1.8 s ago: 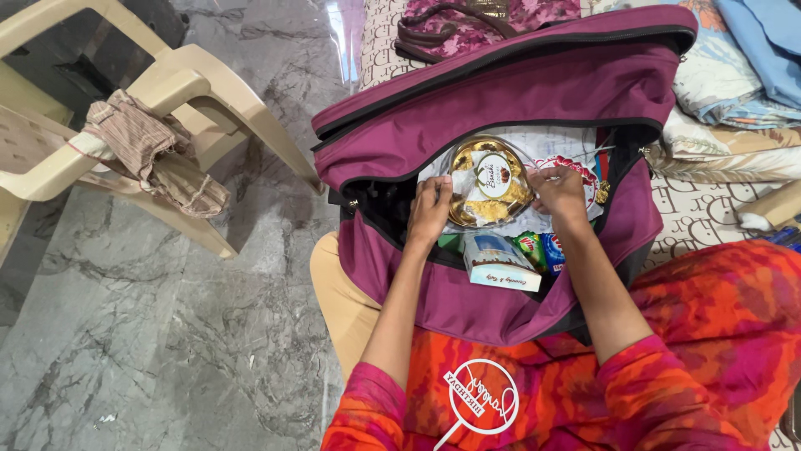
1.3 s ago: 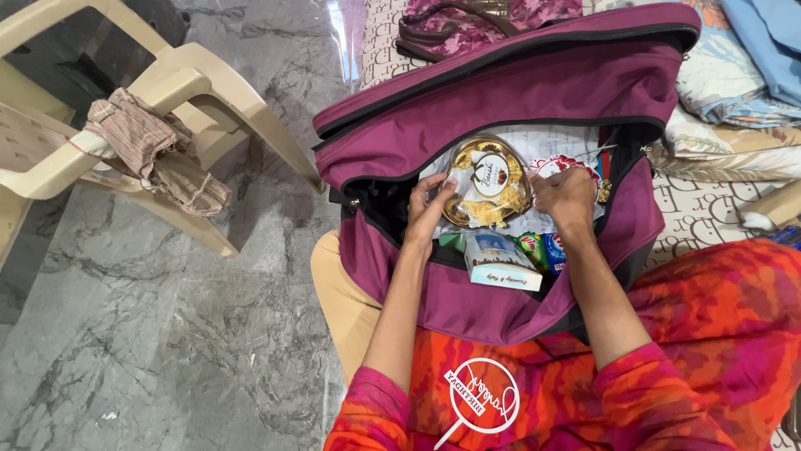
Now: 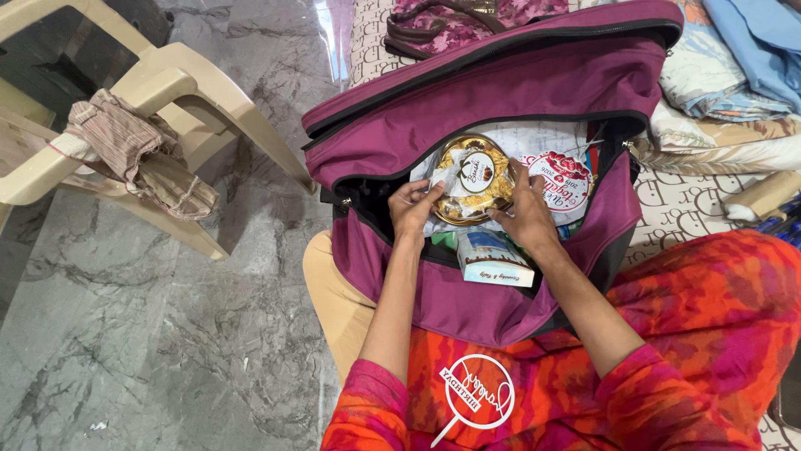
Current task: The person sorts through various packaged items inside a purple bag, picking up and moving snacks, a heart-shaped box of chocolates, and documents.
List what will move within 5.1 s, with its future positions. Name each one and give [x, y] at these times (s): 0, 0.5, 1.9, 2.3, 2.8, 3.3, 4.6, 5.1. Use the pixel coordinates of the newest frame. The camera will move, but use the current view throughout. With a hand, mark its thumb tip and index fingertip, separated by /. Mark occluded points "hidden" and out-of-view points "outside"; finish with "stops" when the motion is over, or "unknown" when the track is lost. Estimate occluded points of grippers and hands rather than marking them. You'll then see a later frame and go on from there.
left hand: [442, 186]/[431, 181] [442, 193]/[427, 183] [450, 189]/[430, 174] [454, 185]/[431, 172] [450, 177]/[439, 174] [446, 175]/[433, 170] [485, 231]/[453, 160] [481, 237]/[453, 158]
right hand: [490, 217]/[514, 159] [498, 198]/[521, 178] [503, 197]/[521, 191] [505, 202]/[520, 197] [502, 192]/[508, 194] [500, 186]/[509, 183] [515, 175]/[524, 176] [513, 181]/[519, 176]

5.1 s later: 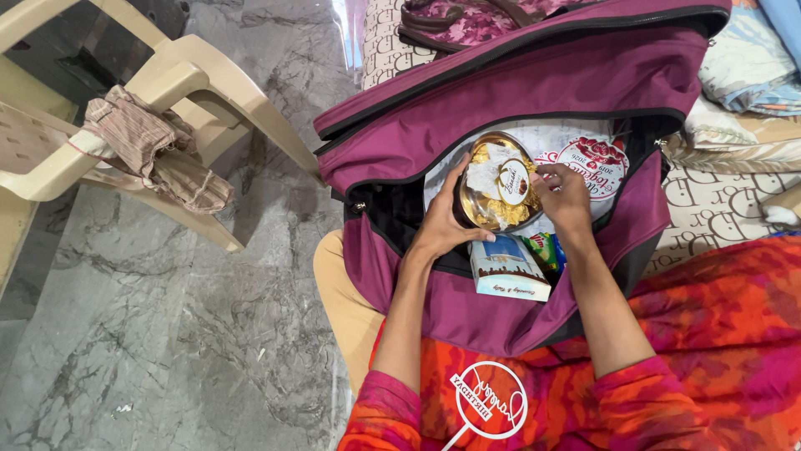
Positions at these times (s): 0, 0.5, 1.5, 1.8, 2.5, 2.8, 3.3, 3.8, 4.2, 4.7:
heart-shaped box of gold chocolates: [501, 183] [485, 182] [459, 186] [456, 185] [451, 182] [437, 181] [447, 182] [450, 181] [448, 184] [441, 183]
red and white floral cake topper: [592, 167] [592, 167] [592, 167] [586, 169] [543, 158] [532, 162] [516, 175] [525, 175] [516, 176] [497, 174]
left hand: [498, 239]/[468, 155] [463, 188]/[462, 178] [439, 174]/[439, 180] [426, 173]/[438, 174] [421, 171]/[435, 170] [408, 170]/[428, 165] [415, 171]/[432, 169] stops
right hand: [532, 177]/[538, 171] [520, 178]/[524, 182] [567, 158]/[557, 126] [613, 173]/[604, 139] [579, 159]/[582, 148] [593, 153]/[577, 132] [561, 170]/[567, 154] [583, 174]/[560, 149] [552, 175]/[556, 163] [529, 171]/[524, 159]

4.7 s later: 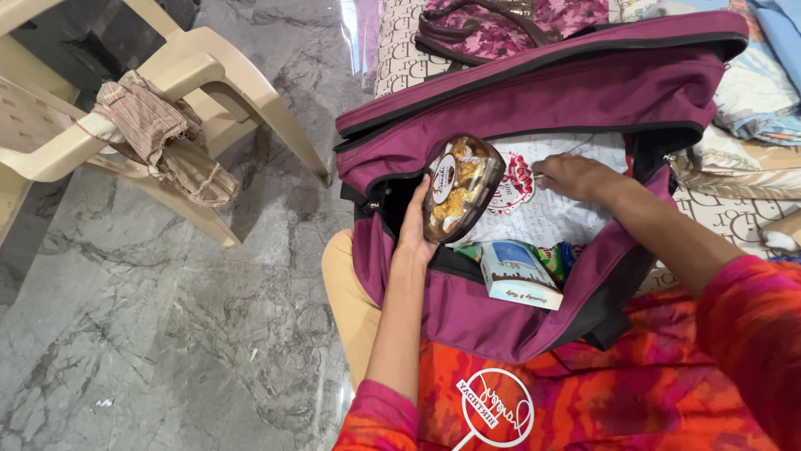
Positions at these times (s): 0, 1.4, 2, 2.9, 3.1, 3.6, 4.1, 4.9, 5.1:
heart-shaped box of gold chocolates: [462, 188] [762, 209] [756, 245] stops
light blue snack pouch: [521, 274] [521, 274] [521, 274] outside [745, 198] [765, 228] stops
red and white floral cake topper: [509, 184] [500, 183] [500, 183] [500, 183] [500, 183] [500, 183] [500, 183] [491, 167] [490, 165]
white printed paper sheet: [538, 200] [538, 200] [538, 200] [547, 182] [548, 181] [550, 171] [539, 189] [534, 178] [536, 174]
left hand: [427, 179]/[447, 180] [461, 237]/[512, 212] [481, 239]/[508, 215] [488, 210]/[491, 200] [491, 208]/[491, 204] [484, 202]/[494, 191] [471, 207]/[487, 188] [469, 180]/[478, 171] [474, 180]/[479, 165]
right hand: [539, 184]/[534, 172] outside/[794, 209] [618, 245]/[578, 203] [797, 225]/outside [732, 247]/[746, 169] [541, 258]/[527, 191] [659, 164]/[675, 160] [565, 193]/[578, 185] [563, 186]/[573, 176]

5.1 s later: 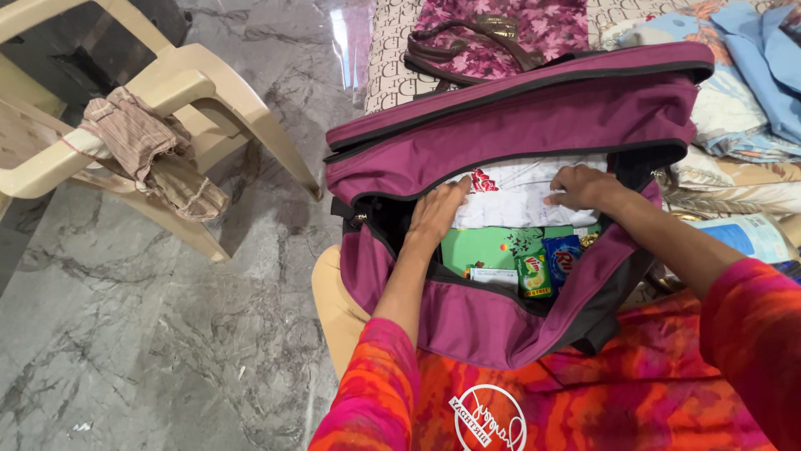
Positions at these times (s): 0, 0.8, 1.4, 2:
red and white floral cake topper: [477, 183] [478, 188] [474, 191] [472, 202]
left hand: [461, 198]/[465, 183] [463, 202]/[468, 175] [489, 240]/[501, 198] [469, 229]/[492, 206]
right hand: [546, 203]/[556, 194] [545, 202]/[551, 192] [544, 205]/[551, 194] [519, 235]/[500, 205]

